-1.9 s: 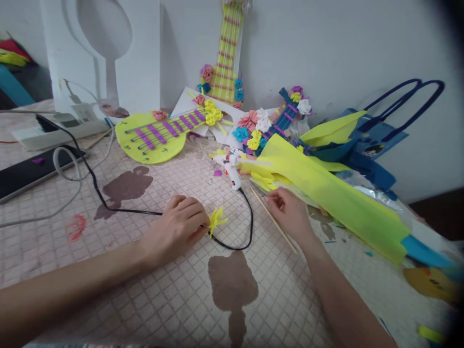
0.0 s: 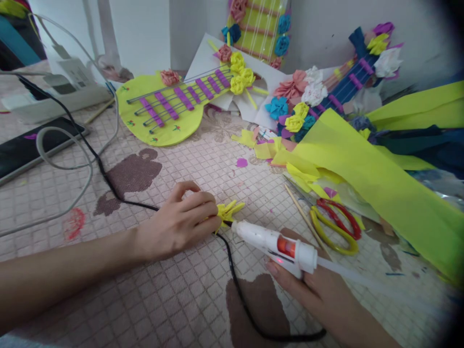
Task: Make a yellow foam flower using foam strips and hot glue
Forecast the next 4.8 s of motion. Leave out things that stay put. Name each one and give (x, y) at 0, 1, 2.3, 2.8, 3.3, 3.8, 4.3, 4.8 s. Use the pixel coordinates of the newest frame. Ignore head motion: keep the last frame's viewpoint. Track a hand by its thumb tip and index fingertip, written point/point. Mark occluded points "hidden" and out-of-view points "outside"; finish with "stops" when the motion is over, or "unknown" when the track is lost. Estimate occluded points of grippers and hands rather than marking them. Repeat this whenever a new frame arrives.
white hot glue gun: (281, 248) (280, 249) (307, 222) (274, 157) (267, 158) (269, 163) stops
left hand: (215, 221)/(217, 225) (217, 222)/(220, 224) (224, 218)/(225, 214) (228, 219)/(237, 200) (227, 220)/(236, 200) (229, 221)/(236, 200) (227, 218)/(237, 200) (230, 220)/(238, 200)
right hand: (271, 262)/(273, 268) (270, 260)/(278, 271) (289, 234)/(291, 249) (262, 168)/(263, 173) (270, 180)/(275, 165) (247, 221)/(248, 212) (243, 219)/(245, 211) (240, 217)/(244, 211)

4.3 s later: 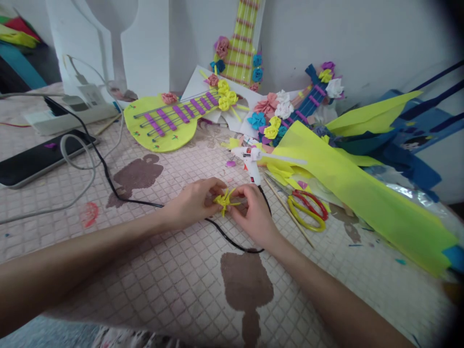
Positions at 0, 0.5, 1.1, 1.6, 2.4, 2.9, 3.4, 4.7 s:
left hand: (219, 205)/(227, 191) (222, 207)/(228, 191) (220, 207)/(227, 192) (222, 206)/(227, 193) (216, 198)/(220, 187) (216, 195)/(198, 204) (229, 207)/(228, 203) (250, 219)/(243, 227)
right hand: (232, 206)/(233, 199) (230, 205)/(233, 199) (235, 202)/(232, 197) (232, 204)/(233, 196) (251, 198)/(252, 203) (260, 194)/(263, 213) (247, 202)/(238, 209) (251, 203)/(249, 216)

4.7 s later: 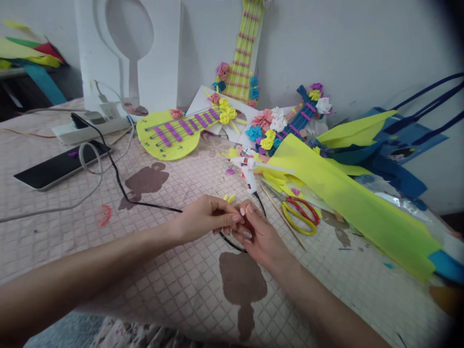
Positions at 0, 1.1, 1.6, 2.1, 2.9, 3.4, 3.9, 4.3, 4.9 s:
right hand: (247, 206)/(245, 217) (243, 209)/(240, 218) (243, 210)/(240, 218) (239, 211)/(238, 220) stops

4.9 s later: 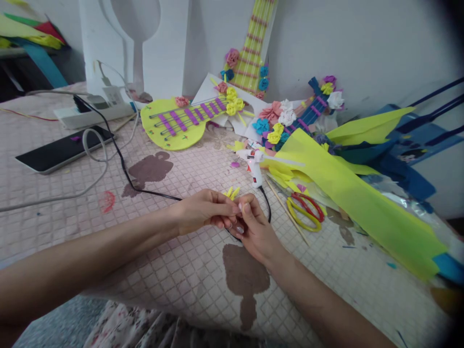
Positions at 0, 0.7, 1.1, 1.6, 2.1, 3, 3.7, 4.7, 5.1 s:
left hand: (244, 214)/(239, 216) (244, 213)/(239, 217) (244, 215)/(241, 217) (247, 216)/(242, 219) (244, 216)/(240, 219) (243, 217)/(239, 219) (243, 216)/(238, 219) (232, 198)/(227, 204) (223, 178)/(210, 195)

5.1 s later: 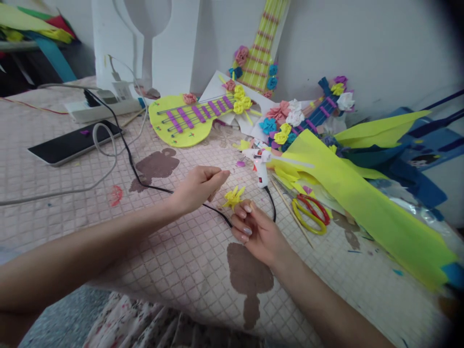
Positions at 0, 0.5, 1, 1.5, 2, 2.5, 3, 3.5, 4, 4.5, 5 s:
yellow foam flower: (233, 198) (233, 198) (233, 198) (233, 198) (233, 198) (239, 198) (237, 202) (238, 201) (238, 201) (238, 201) (240, 208)
thin wooden skewer: (291, 215) (291, 215) (291, 215) (291, 215) (291, 215) (298, 220) (301, 209) (253, 199) (249, 200) (254, 202) (251, 213)
left hand: (230, 177)/(217, 193) (248, 209)/(250, 208) (247, 213)/(252, 214) (241, 196)/(236, 201) (218, 178)/(215, 178) (226, 204)/(220, 201) (223, 196)/(221, 200) (227, 186)/(230, 188) (228, 204)/(223, 198) (230, 188)/(227, 189) (240, 215)/(242, 208)
right hand: (249, 203)/(250, 213) (249, 202)/(245, 212) (248, 205)/(247, 215) (248, 210)/(243, 198) (267, 199)/(267, 206) (288, 201)/(290, 203) (302, 201)/(302, 203) (251, 211)/(254, 211) (251, 210)/(256, 218) (257, 209)/(260, 211) (253, 215)/(254, 216)

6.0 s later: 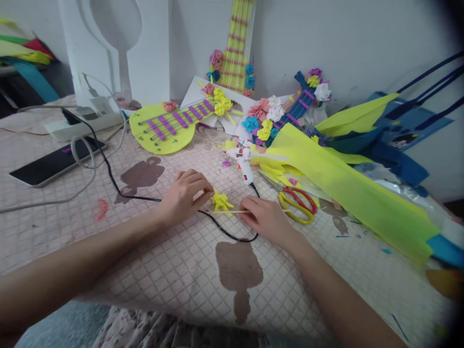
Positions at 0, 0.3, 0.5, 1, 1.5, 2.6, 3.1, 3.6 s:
left hand: (214, 194)/(212, 196) (218, 210)/(208, 204) (216, 210)/(207, 208) (216, 215)/(217, 210) (223, 216)/(226, 215) (223, 213)/(222, 216) (222, 212)/(222, 213) (221, 211)/(218, 212)
right hand: (239, 214)/(242, 214) (237, 212)/(240, 213) (236, 212)/(239, 213) (235, 214)/(239, 215) (232, 218)/(234, 217) (233, 217)/(233, 215) (224, 217)/(226, 215) (226, 214)/(225, 216)

